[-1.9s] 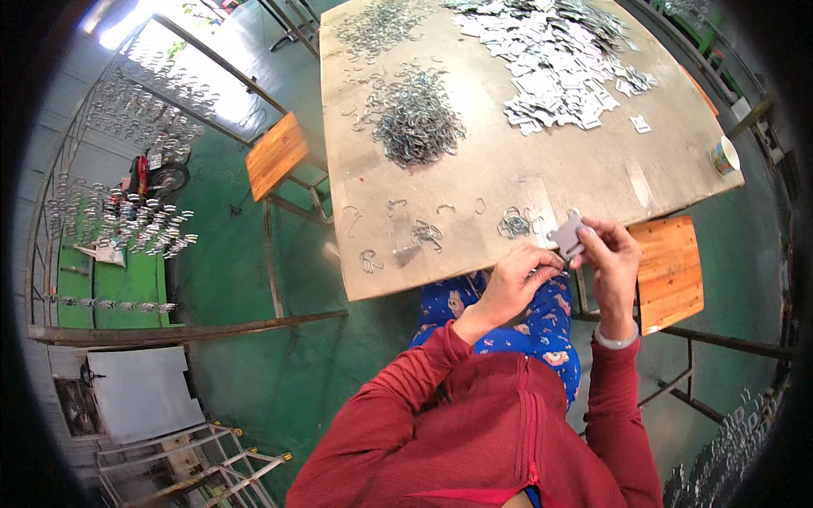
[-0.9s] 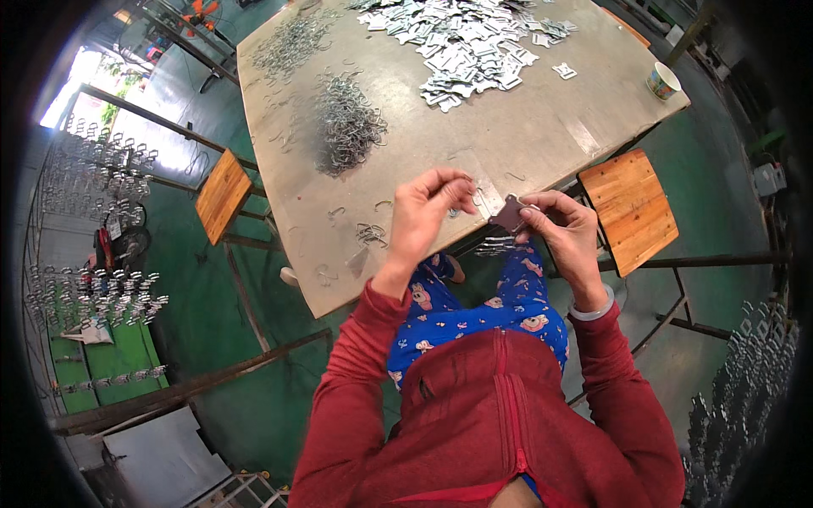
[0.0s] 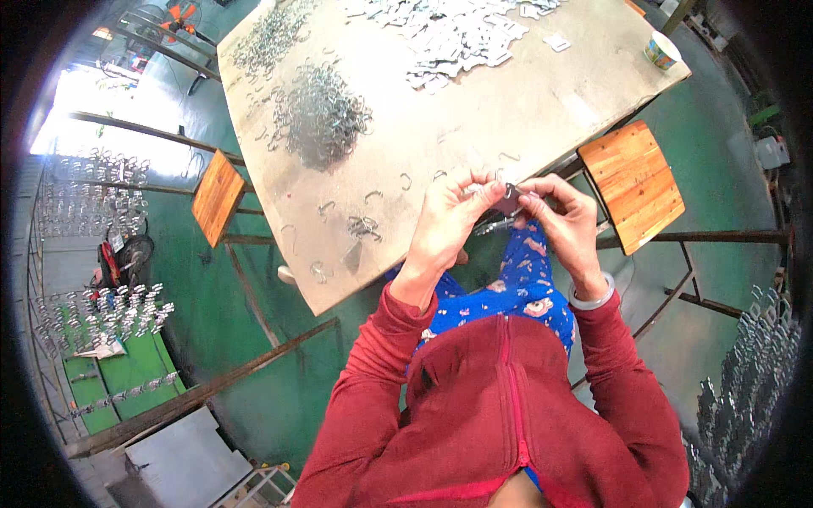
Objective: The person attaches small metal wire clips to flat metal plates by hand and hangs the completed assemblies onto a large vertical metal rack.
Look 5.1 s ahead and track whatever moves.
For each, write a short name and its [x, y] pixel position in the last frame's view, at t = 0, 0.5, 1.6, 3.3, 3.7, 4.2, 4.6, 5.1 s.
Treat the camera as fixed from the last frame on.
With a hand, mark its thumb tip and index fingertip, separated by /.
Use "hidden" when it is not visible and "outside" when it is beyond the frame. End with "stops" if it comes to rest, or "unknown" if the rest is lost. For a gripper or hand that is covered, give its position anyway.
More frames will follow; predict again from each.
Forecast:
chain of metal plates and wire clips: [504, 204] [523, 212] hidden hidden hidden hidden hidden hidden
left hand: [498, 184]/[501, 181] [520, 182]/[523, 186] [650, 189]/[646, 197] [561, 174]/[560, 172] [363, 134]/[366, 133] [349, 137]/[350, 135] [380, 161]/[384, 153] [442, 186]/[440, 182]
right hand: [524, 199]/[519, 188] [546, 206]/[535, 186] unknown

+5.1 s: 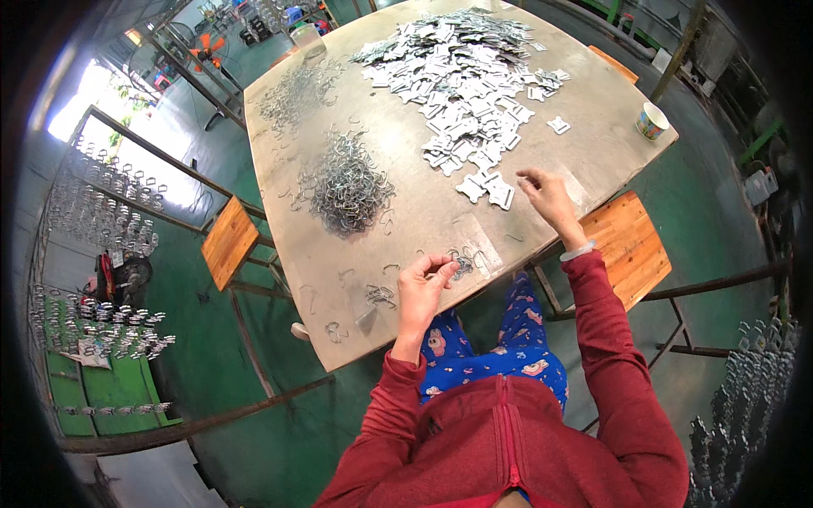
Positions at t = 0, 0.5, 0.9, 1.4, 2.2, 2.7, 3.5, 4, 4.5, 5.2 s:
flat metal plate: [500, 194] [489, 223] [492, 249] [483, 257] [512, 278] [506, 269] [519, 297] [510, 299] hidden hidden
flat metal plate: hidden [495, 187] [495, 187] [494, 186] [515, 230] [522, 246] [523, 276] [522, 281] [526, 282] hidden
left hand: [454, 264]/[451, 261] [475, 246]/[476, 244] [487, 231]/[487, 228] [482, 249]/[481, 249] [514, 268]/[510, 266] [471, 252]/[454, 234] [501, 259]/[501, 255] [513, 273]/[513, 269] [518, 275]/[516, 270] [512, 287]/[514, 278]
right hand: [519, 183]/[519, 173] [499, 225]/[493, 217] [503, 254]/[497, 242] [505, 201]/[504, 185] [525, 233]/[530, 217] [532, 252]/[541, 237] [535, 282]/[536, 266] [531, 287]/[535, 272] [537, 288]/[535, 274] [475, 196]/[463, 185]

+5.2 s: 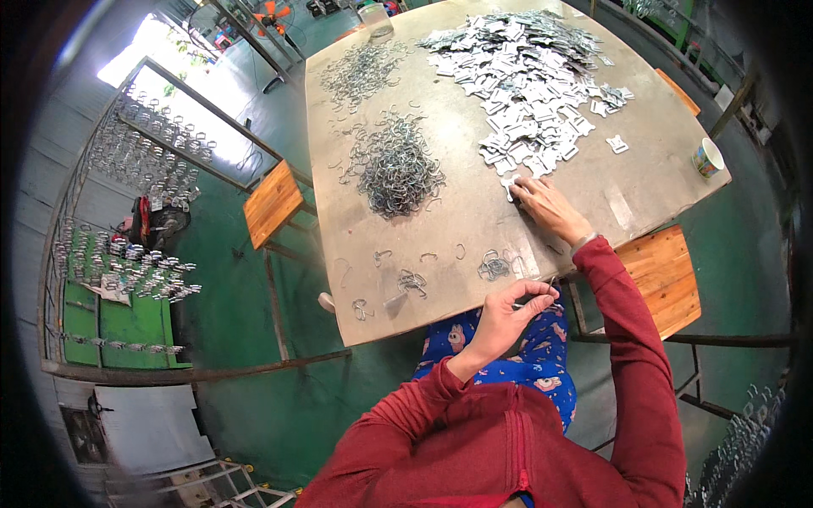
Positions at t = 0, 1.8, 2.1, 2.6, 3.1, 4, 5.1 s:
flat metal plate: hidden [547, 261] [550, 274] [546, 286] [536, 297] [545, 309] hidden
flat metal plate: [511, 187] [511, 187] [511, 187] [511, 187] [511, 187] [527, 202] [534, 270]
left hand: [546, 300]/[550, 292] [540, 298]/[540, 291] [498, 260]/[495, 250] [446, 206]/[443, 206] [534, 281]/[538, 275] [536, 302]/[540, 295] [521, 294]/[524, 285]
right hand: [527, 202]/[518, 189] [558, 249]/[555, 247] [565, 268]/[562, 261] [562, 279]/[557, 273] [548, 299]/[547, 288] [531, 211]/[531, 193] [546, 272]/[544, 250]

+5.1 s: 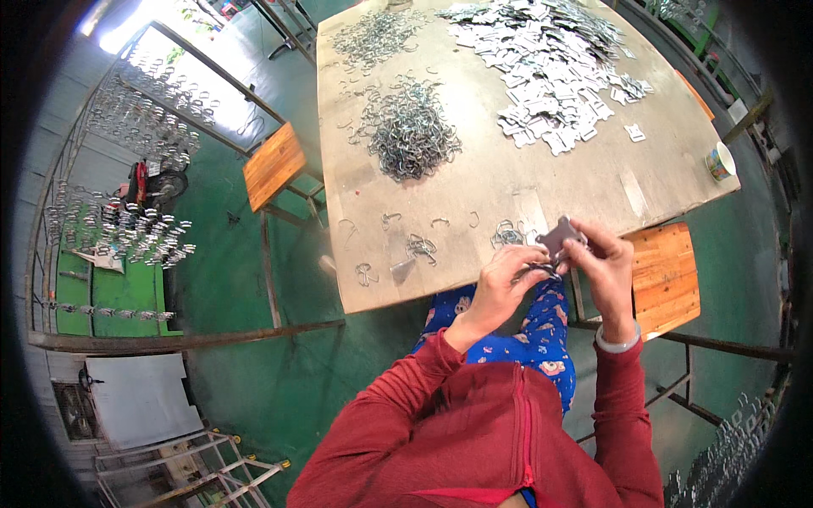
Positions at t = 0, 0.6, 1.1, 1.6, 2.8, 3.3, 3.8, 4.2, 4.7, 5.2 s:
flat metal plate: [560, 239] [564, 253] [563, 272] [569, 268] hidden hidden hidden hidden hidden hidden
flat metal plate: hidden hidden hidden hidden [579, 232] [573, 235] [564, 250] [568, 255] [562, 267] [570, 265]
left hand: [538, 266]/[541, 257] [465, 166]/[462, 164] [558, 259]/[560, 260] [559, 263]/[561, 256] [560, 275]/[563, 271] [556, 274]/[556, 265] [460, 157]/[458, 152] [535, 201]/[537, 201] [563, 246]/[566, 244] [567, 251]/[573, 251]
right hand: [568, 244]/[566, 222] [571, 261]/[568, 240] [569, 277]/[570, 262] [599, 239]/[591, 230] [588, 234]/[587, 222] [580, 236]/[579, 225] [577, 255]/[578, 244] [579, 261]/[579, 251] [575, 276]/[576, 266] [578, 274]/[581, 267]

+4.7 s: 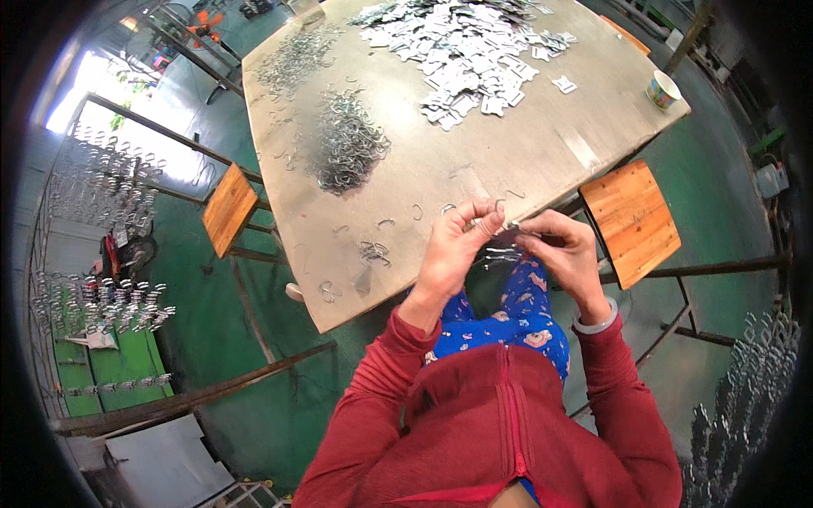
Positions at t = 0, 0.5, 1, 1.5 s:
flat metal plate: [506, 236] [514, 232] [517, 237] [538, 252]
left hand: [500, 214]/[505, 212] [504, 219]/[513, 217] [508, 225]/[510, 224] [534, 258]/[528, 248]
right hand: [522, 242]/[520, 231] [525, 239]/[526, 230] [531, 241]/[530, 229] [549, 213]/[538, 208]

